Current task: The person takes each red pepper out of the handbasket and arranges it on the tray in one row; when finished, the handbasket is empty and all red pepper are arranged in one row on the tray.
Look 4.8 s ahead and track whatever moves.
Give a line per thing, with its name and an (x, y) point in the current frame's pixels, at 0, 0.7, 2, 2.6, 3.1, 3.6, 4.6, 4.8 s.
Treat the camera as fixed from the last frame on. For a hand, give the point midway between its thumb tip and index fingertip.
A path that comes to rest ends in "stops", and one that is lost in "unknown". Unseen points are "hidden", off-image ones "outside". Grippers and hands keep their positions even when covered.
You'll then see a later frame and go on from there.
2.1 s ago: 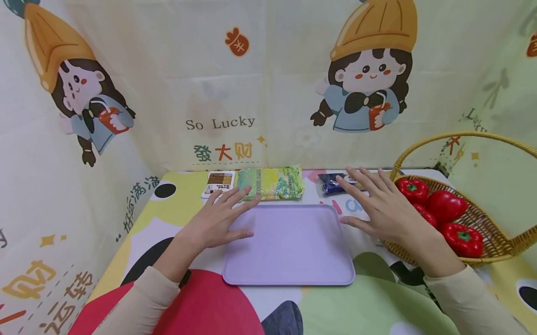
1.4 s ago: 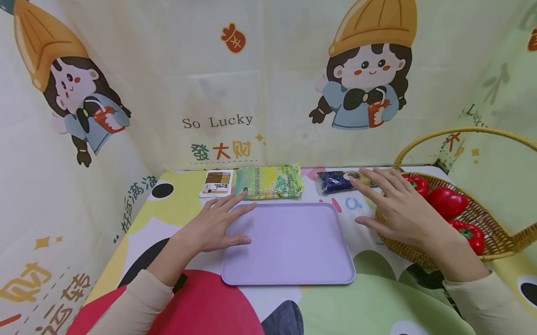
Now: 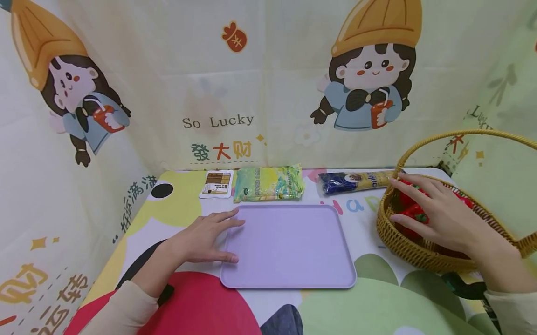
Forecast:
red bell pepper: (412, 223) (412, 223) (415, 222) (415, 216) (411, 206) (394, 207) (359, 204) (352, 203)
left hand: (240, 244) (239, 250) (230, 257) stops
right hand: (396, 205) (412, 210) (415, 227) (418, 222) (415, 210) (402, 209) (358, 205) (350, 205)

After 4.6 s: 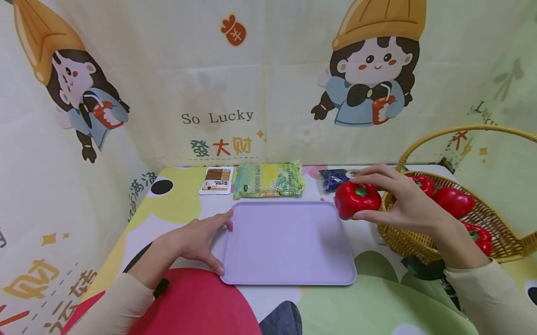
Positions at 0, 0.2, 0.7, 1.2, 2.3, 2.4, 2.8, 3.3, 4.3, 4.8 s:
red bell pepper: (357, 200) (348, 199) (326, 197) (309, 197) (288, 193) (287, 194) (275, 197) (263, 200) (252, 204) (250, 206)
right hand: (358, 202) (351, 202) (328, 199) (308, 197) (285, 191) (283, 192) (271, 195) (257, 199) (249, 205) (247, 207)

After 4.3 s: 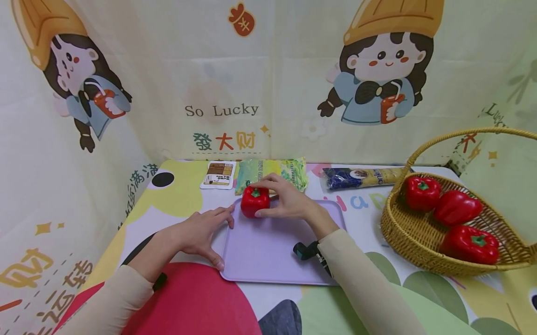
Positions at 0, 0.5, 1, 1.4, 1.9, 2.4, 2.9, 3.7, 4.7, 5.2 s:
right hand: (252, 202) (251, 204) (251, 204) (251, 201) (261, 204) (280, 202) (297, 204) (323, 204) (367, 206) (386, 211)

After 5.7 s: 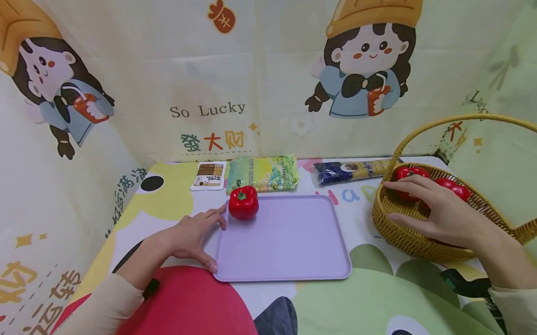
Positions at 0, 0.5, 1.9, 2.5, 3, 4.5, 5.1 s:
red bell pepper: (452, 232) (452, 232) (452, 232) (452, 232) (445, 228) (433, 215) (424, 201)
right hand: (391, 207) (404, 214) (435, 210) (443, 217) (451, 219) (443, 212) (438, 198)

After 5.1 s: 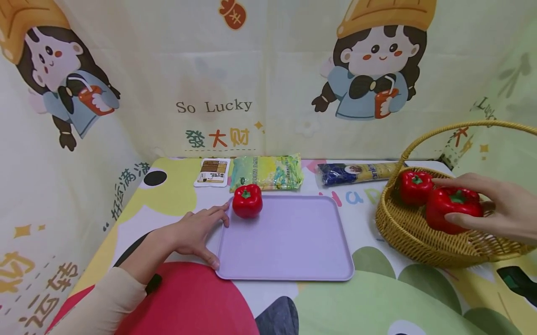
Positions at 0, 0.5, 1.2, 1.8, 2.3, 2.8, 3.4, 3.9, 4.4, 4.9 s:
red bell pepper: (453, 209) (441, 209) (410, 204) (381, 204) (356, 202) (336, 203) (314, 203) (298, 201) (288, 198) (282, 198)
right hand: (445, 203) (433, 207) (404, 205) (379, 204) (356, 203) (336, 203) (313, 202) (294, 200) (284, 199) (277, 199)

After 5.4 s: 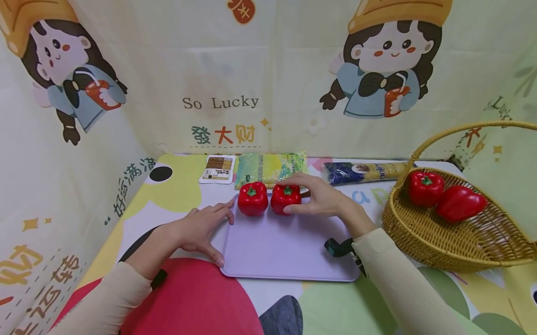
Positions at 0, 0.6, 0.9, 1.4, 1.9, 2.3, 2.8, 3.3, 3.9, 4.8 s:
right hand: (280, 199) (279, 198) (281, 198) (290, 193) (302, 196) (315, 196) (332, 194) (354, 192) (376, 193) (414, 192)

